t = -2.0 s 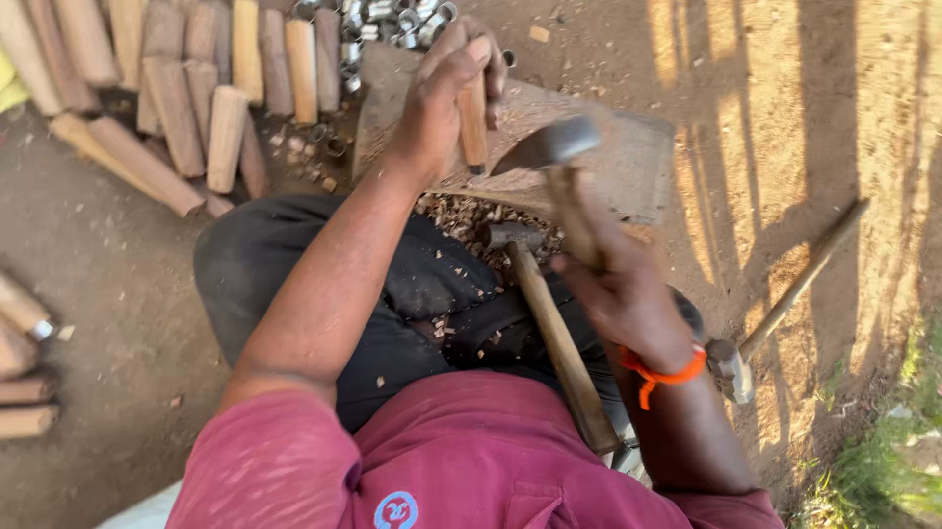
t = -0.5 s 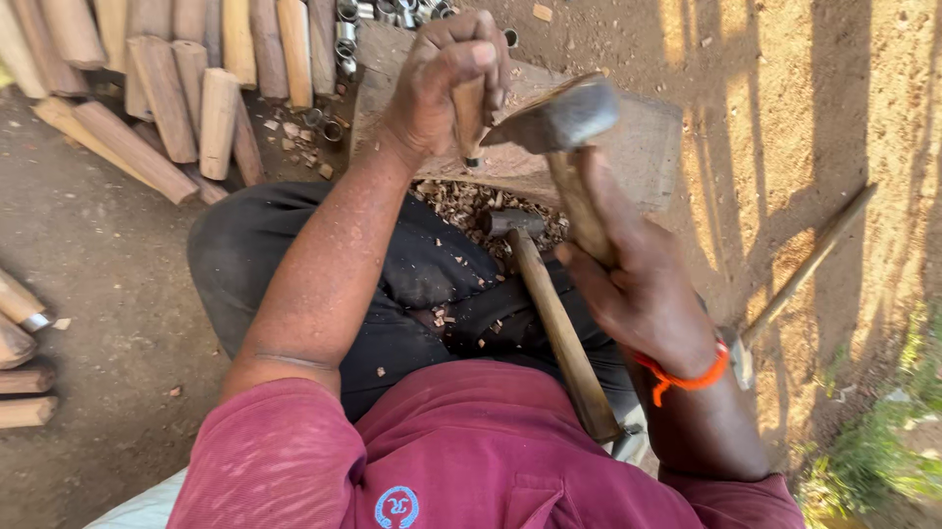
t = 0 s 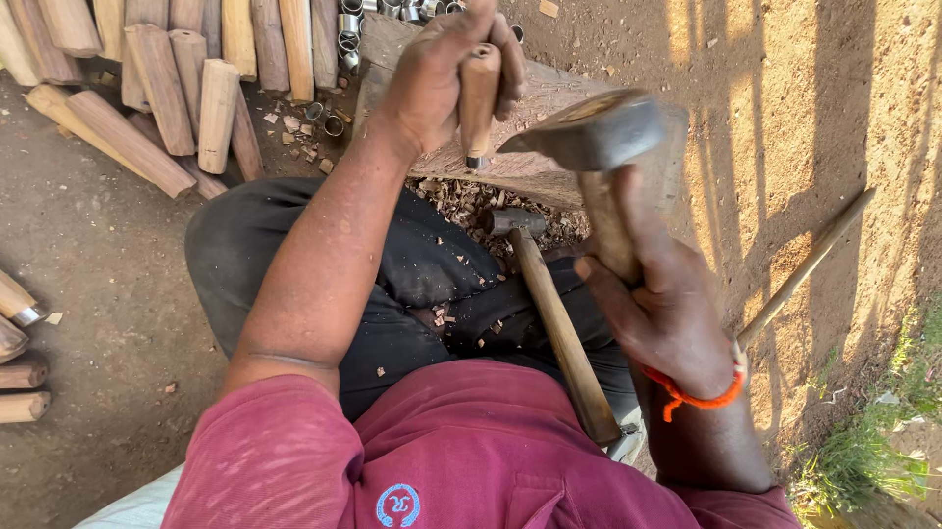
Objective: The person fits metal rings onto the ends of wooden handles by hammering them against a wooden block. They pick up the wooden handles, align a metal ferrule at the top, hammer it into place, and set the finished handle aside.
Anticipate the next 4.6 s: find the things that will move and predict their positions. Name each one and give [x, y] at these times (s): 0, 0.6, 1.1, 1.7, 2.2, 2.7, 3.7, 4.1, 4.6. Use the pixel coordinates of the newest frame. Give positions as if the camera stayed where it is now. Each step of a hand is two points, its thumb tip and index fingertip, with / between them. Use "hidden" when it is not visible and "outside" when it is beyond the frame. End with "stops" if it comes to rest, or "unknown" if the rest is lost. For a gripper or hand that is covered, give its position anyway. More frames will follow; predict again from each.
adze hammer with curved blade: [603, 198] [607, 196] [603, 187] [621, 187] [619, 206] [598, 181] [566, 162] [717, 189] [667, 174]
wooden handle with metal ferrule: [477, 106] [468, 111] [476, 125] [492, 99] [478, 130] [501, 120] [492, 108] [496, 120] [488, 118]
left hand: [488, 21]/[504, 71] [491, 47]/[492, 85] [501, 78]/[462, 72] [494, 130]/[517, 71] [475, 60]/[504, 79] [518, 64]/[521, 75] [508, 47]/[516, 73] [509, 56]/[510, 76] [502, 52]/[502, 76]
right hand: [586, 265]/[629, 163] [579, 262]/[621, 168] [600, 251]/[633, 166] [595, 249]/[655, 165] [596, 258]/[652, 189] [584, 263]/[627, 175] [572, 256]/[572, 196] [630, 272]/[730, 175] [626, 275]/[742, 168]

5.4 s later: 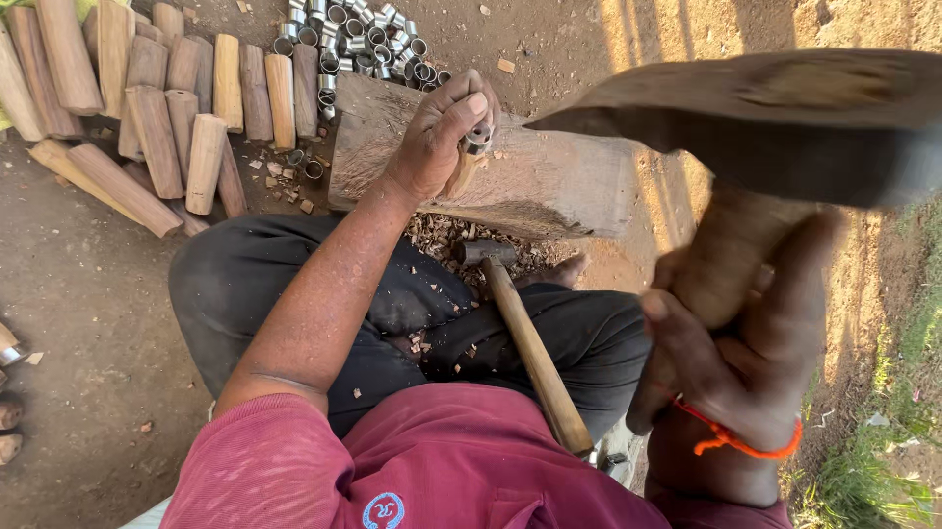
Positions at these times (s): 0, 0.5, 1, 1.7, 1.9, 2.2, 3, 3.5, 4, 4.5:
adze hammer with curved blade: [743, 220] [703, 204] [710, 205] [570, 188] [675, 195] [550, 202] [614, 184] [574, 191] [647, 195] [544, 201]
left hand: [480, 105]/[477, 128] [479, 105]/[483, 132] [488, 103]/[491, 123] [492, 106]/[494, 124] [490, 104]/[492, 123] [491, 108]/[498, 131] [491, 112]/[493, 127] [485, 109]/[486, 122] [486, 105]/[488, 128] [481, 103]/[479, 136]
right hand: [636, 300]/[760, 206] [620, 296]/[716, 195] [635, 290]/[741, 194] [592, 276]/[642, 173] [613, 288]/[693, 190] [558, 279]/[574, 188] [590, 291]/[638, 187] [570, 285]/[592, 186] [604, 287]/[680, 191] [544, 289]/[569, 202]

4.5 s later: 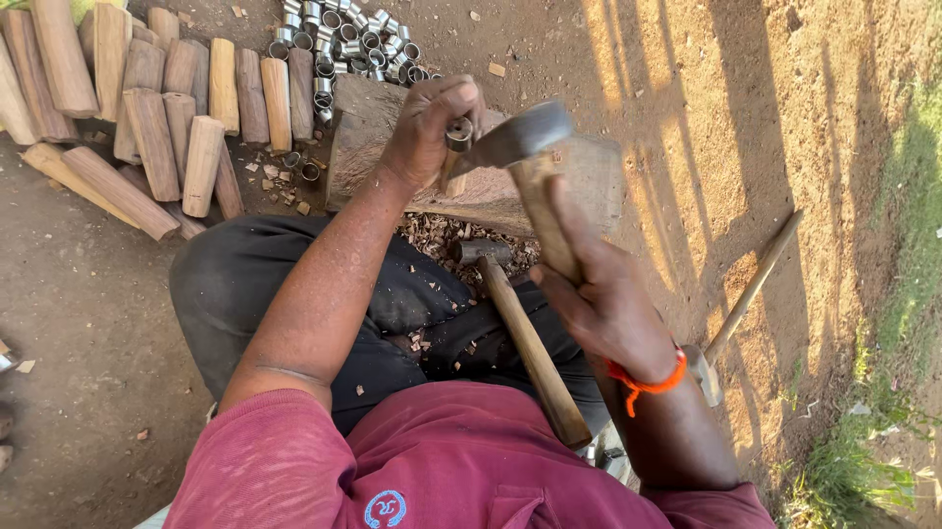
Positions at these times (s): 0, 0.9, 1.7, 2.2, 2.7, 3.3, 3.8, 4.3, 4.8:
adze hammer with curved blade: [539, 191] [529, 196] [672, 208] [566, 194] [569, 200] [581, 198] [570, 199] [520, 189] [510, 186]
wooden handle with metal ferrule: [455, 156] [454, 158] [455, 159] [466, 145] [483, 145] [462, 72] [448, 123] [445, 139] [436, 135]
left hand: [472, 100]/[470, 132] [467, 92]/[468, 128] [464, 91]/[461, 124] [465, 80]/[482, 112] [513, 121]/[480, 112] [489, 143]/[483, 57] [452, 94]/[460, 81] [458, 84]/[458, 107] [451, 83]/[450, 106]
right hand: [540, 278]/[565, 190] [542, 276]/[564, 187] [609, 296]/[695, 197] [558, 261]/[581, 181] [557, 264]/[592, 190] [568, 263]/[603, 190] [559, 271]/[589, 190] [536, 268]/[554, 174] [529, 265]/[537, 176]

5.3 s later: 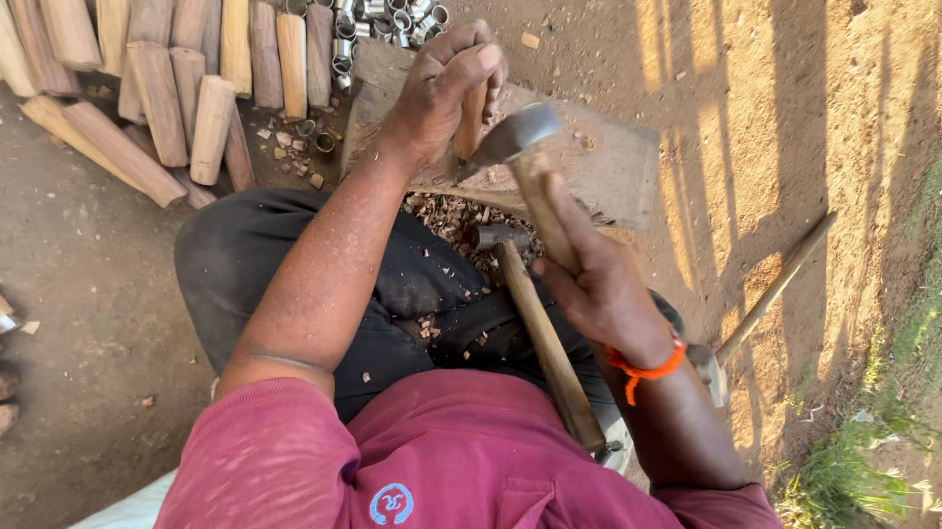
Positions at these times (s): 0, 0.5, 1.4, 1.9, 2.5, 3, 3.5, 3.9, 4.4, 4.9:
adze hammer with curved blade: [534, 182] [552, 178] [568, 170] [565, 172] [599, 165] [618, 175] [549, 179] [554, 180] [541, 173] [586, 176]
wooden handle with metal ferrule: [469, 118] [472, 112] [470, 109] [471, 108] [471, 108] [465, 108] [468, 107] [468, 108] [461, 109] [455, 104]
left hand: [497, 58]/[490, 82] [500, 57]/[492, 67] [487, 49]/[486, 75] [489, 47]/[485, 70] [492, 49]/[484, 69] [482, 48]/[480, 69] [488, 49]/[478, 71] [504, 60]/[482, 70] [485, 42]/[485, 66] [484, 39]/[470, 49]
right hand: [544, 262]/[561, 167] [549, 263]/[574, 169] [561, 252]/[592, 158] [558, 259]/[585, 173] [574, 253]/[617, 168] [581, 261]/[625, 177] [553, 261]/[581, 174] [560, 264]/[591, 175] [551, 256]/[574, 167] [579, 258]/[613, 172]

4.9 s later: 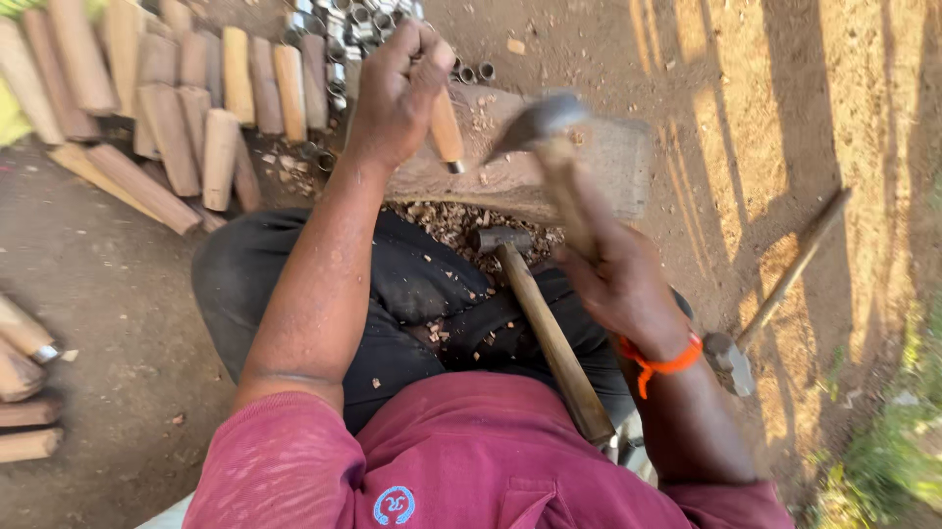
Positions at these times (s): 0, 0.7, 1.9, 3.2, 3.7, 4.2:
adze hammer with curved blade: [558, 172] [671, 206] [682, 185] [633, 191] [636, 181] [634, 188]
wooden handle with metal ferrule: [442, 118] [402, 67] outside stops
left hand: [448, 53]/[440, 63] [384, 141]/[426, 113] [15, 183]/outside [209, 243]/[180, 229] outside outside
right hand: [562, 253]/[582, 166] [635, 268]/[695, 195] [644, 238]/[710, 170] [609, 256]/[661, 183] [600, 251]/[659, 181] [602, 252]/[662, 184]

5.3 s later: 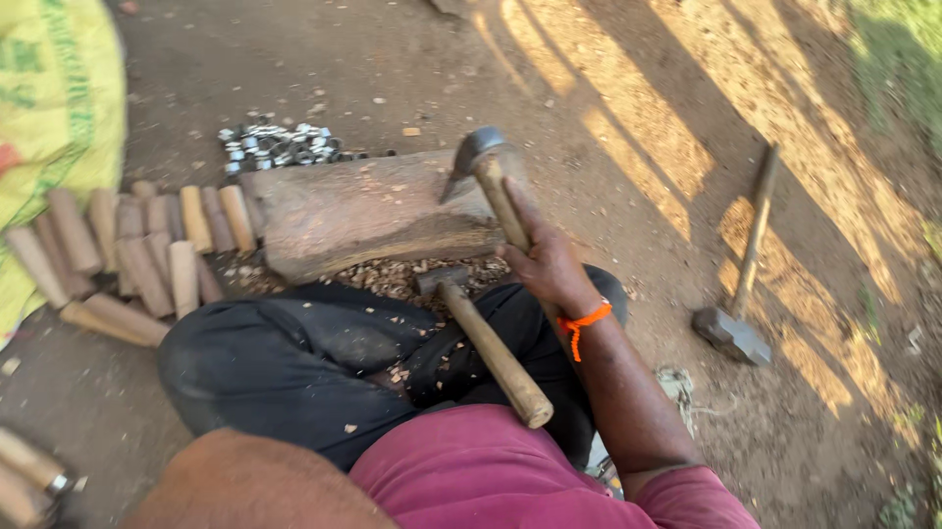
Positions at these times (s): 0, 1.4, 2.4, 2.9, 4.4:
adze hammer with curved blade: [496, 191] [505, 169] [519, 170] [522, 168] [511, 193]
plain light wooden handle: [237, 217] [237, 217] [237, 217] [238, 195] [241, 157]
left hand: outside [448, 245]/[420, 205] [221, 167]/[215, 163] [243, 188]/[225, 174] [249, 163]/[223, 140]
right hand: [500, 249]/[511, 176] [521, 233]/[526, 160] [518, 229]/[532, 148] [516, 229]/[536, 148] [506, 250]/[520, 171]

